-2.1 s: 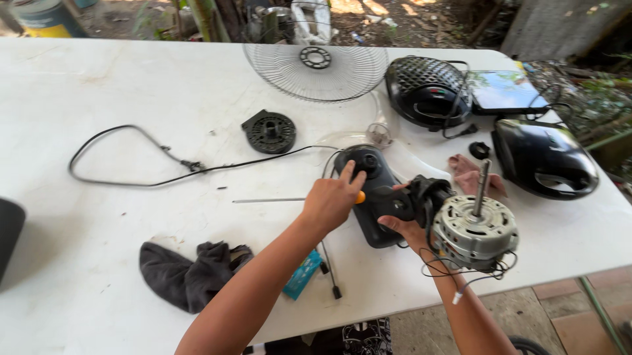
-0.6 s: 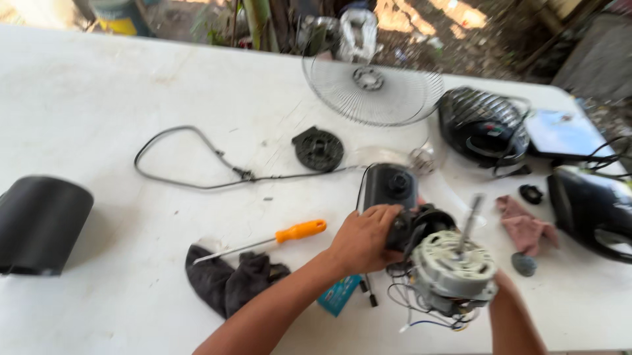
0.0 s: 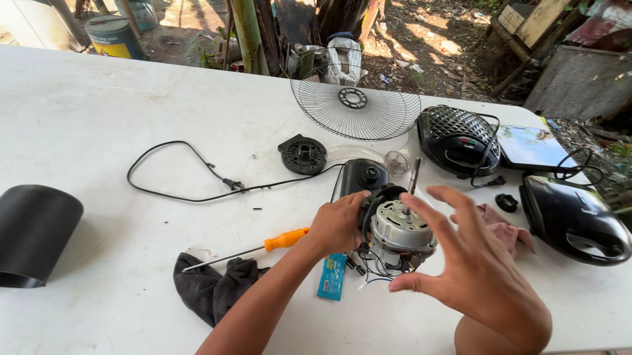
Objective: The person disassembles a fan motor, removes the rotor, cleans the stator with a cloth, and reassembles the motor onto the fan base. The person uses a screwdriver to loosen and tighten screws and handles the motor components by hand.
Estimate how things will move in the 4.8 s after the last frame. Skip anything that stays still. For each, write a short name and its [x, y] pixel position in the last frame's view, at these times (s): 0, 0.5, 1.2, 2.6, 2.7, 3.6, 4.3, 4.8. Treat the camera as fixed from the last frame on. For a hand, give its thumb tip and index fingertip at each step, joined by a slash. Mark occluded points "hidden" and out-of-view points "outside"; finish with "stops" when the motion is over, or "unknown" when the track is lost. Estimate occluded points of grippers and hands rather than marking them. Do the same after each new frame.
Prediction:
black fan base with silver motor: [385, 212] [384, 209] [381, 218] [388, 204] [390, 203] [395, 201] [397, 203] [387, 210]
left hand: [366, 234]/[366, 190] [372, 236]/[364, 190] [215, 191]/[226, 177] [374, 241]/[380, 232] [377, 237]/[381, 229] [391, 247]/[380, 228] [365, 228]/[375, 221] [223, 177]/[230, 175]
right hand: [391, 293]/[406, 202] [388, 263]/[422, 245] [398, 263]/[382, 276] [370, 249]/[442, 237] [371, 252]/[439, 238] [390, 256]/[411, 237] [393, 251]/[411, 244] [391, 253]/[409, 250]

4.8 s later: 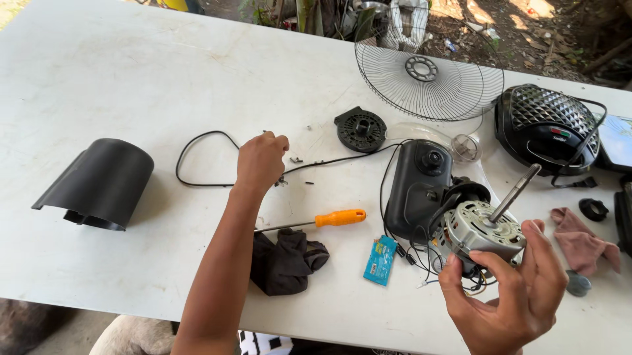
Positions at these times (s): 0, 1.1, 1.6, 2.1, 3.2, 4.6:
black fan base with silver motor: [456, 209] [467, 200] [470, 204] [463, 213] [437, 212] [434, 208]
orange-handled screwdriver: [306, 223] [306, 223] [306, 223] [301, 225] [361, 270] [376, 268]
left hand: [279, 151]/[285, 150] [454, 247]/[460, 240] [453, 245]/[463, 235] [365, 230]/[358, 218] [303, 282]/[313, 284] [312, 270]/[329, 284]
right hand: [454, 255]/[477, 255] [456, 251]/[479, 248] [454, 252]/[471, 238] [452, 251]/[469, 240] [449, 242]/[468, 231] [457, 245]/[474, 232]

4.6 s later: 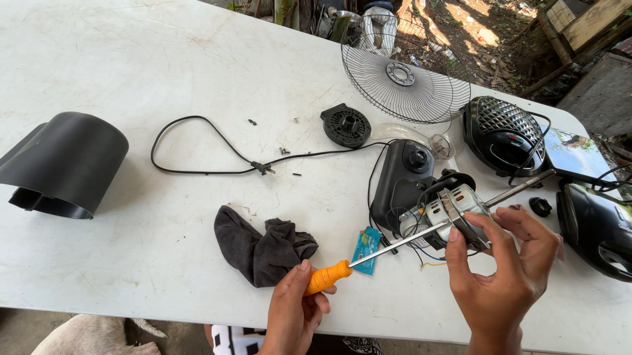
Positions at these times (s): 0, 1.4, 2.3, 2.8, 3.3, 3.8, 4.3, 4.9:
black fan base with silver motor: [433, 197] [443, 194] [451, 190] [449, 192] [446, 192] stops
orange-handled screwdriver: [363, 259] [381, 253] [392, 258] [379, 258] [378, 263] [390, 277] [399, 276] [402, 277]
left hand: [303, 262]/[320, 276] [329, 247]/[343, 255] [337, 259]/[348, 261] [330, 260]/[341, 259] [349, 273]/[354, 272] [357, 279]/[373, 298] [371, 281]/[383, 299] [376, 284]/[383, 289]
right hand: [453, 231]/[470, 219] [476, 229]/[494, 218] [491, 228]/[510, 222] [489, 231]/[508, 223] [479, 234]/[499, 224] [496, 226]/[492, 194] [499, 218]/[474, 186] [504, 214]/[479, 187]

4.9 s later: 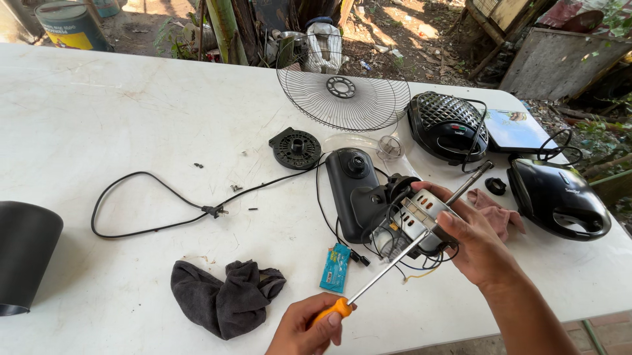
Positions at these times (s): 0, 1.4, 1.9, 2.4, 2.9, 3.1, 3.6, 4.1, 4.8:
black fan base with silver motor: [390, 200] [400, 207] [395, 209] [400, 225] [381, 206] [377, 201] [380, 201] [370, 205] [375, 211]
orange-handled screwdriver: [359, 294] [281, 278] [275, 272] [291, 278] stops
left hand: [339, 305]/[351, 307] [269, 308]/[258, 294] [274, 293]/[258, 280] [385, 315]/[345, 267] [398, 246]/[357, 187] [393, 236]/[367, 170] [388, 242]/[370, 168] [313, 195]/[308, 184] [358, 213]/[356, 189]
right hand: [439, 213]/[418, 188] [420, 260]/[482, 192] [497, 246]/[484, 197] [398, 231]/[415, 194] [366, 237]/[391, 171] [355, 213]/[386, 167] [355, 217]/[399, 171] [371, 206]/[390, 174] [366, 222]/[382, 185]

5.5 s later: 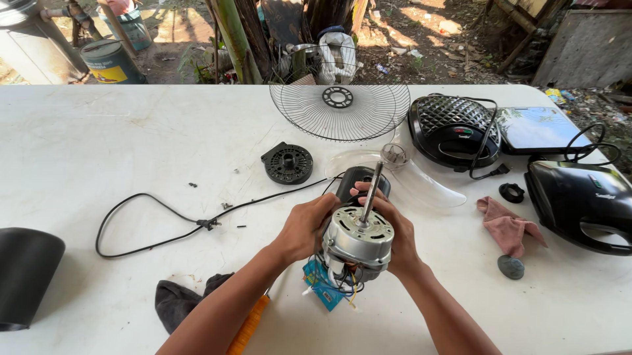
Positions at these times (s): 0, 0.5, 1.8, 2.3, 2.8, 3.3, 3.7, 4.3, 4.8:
black fan base with silver motor: [359, 225] [348, 227] [370, 187] [444, 193] [454, 205] [439, 224] [442, 227] [443, 237] [429, 234]
left hand: [341, 224]/[337, 205] [321, 237]/[324, 196] [351, 234]/[386, 149] [388, 198]/[379, 199] [411, 198]/[409, 234] [415, 224]/[402, 240] [410, 246]/[408, 229] [499, 225]/[492, 193] [392, 109]/[403, 108]
right hand: [348, 234]/[361, 200] [345, 246]/[359, 201] [355, 188]/[369, 154] [461, 174]/[429, 136] [466, 204]/[451, 157] [439, 236]/[437, 167] [444, 240]/[431, 170] [425, 256]/[430, 175] [427, 257]/[416, 196]

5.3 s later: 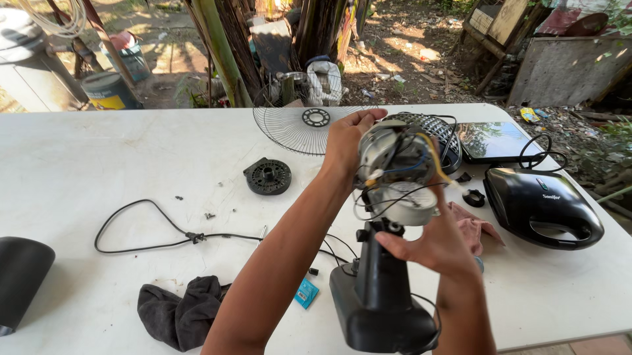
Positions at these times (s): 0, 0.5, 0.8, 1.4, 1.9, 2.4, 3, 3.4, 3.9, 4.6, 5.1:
black fan base with silver motor: [387, 237] [384, 226] [386, 225] [402, 232] [420, 227] [409, 229] [411, 228] [414, 226] [411, 236] [404, 233] [408, 226]
small metal screw: [209, 216] [209, 216] [209, 216] [209, 216] [209, 216] [213, 215] [202, 206] [246, 201] [395, 188] hidden hidden
left hand: [371, 116]/[386, 117] [375, 116]/[388, 114] [376, 119]/[391, 120] [383, 125]/[397, 126] [310, 176]/[308, 173] [204, 226]/[211, 219] [194, 200]/[203, 204] [243, 198]/[244, 197] [386, 192]/[385, 185] [391, 190]/[367, 178] [388, 179]/[383, 175]
right hand: [381, 240]/[414, 163] [396, 216]/[415, 120] [385, 219]/[425, 116] [397, 206]/[433, 121] [459, 142]/[452, 108] [441, 163]/[454, 109] [405, 182]/[430, 127] [458, 164]/[455, 120] [464, 156]/[466, 129] [433, 174]/[450, 133] [412, 182]/[438, 126]

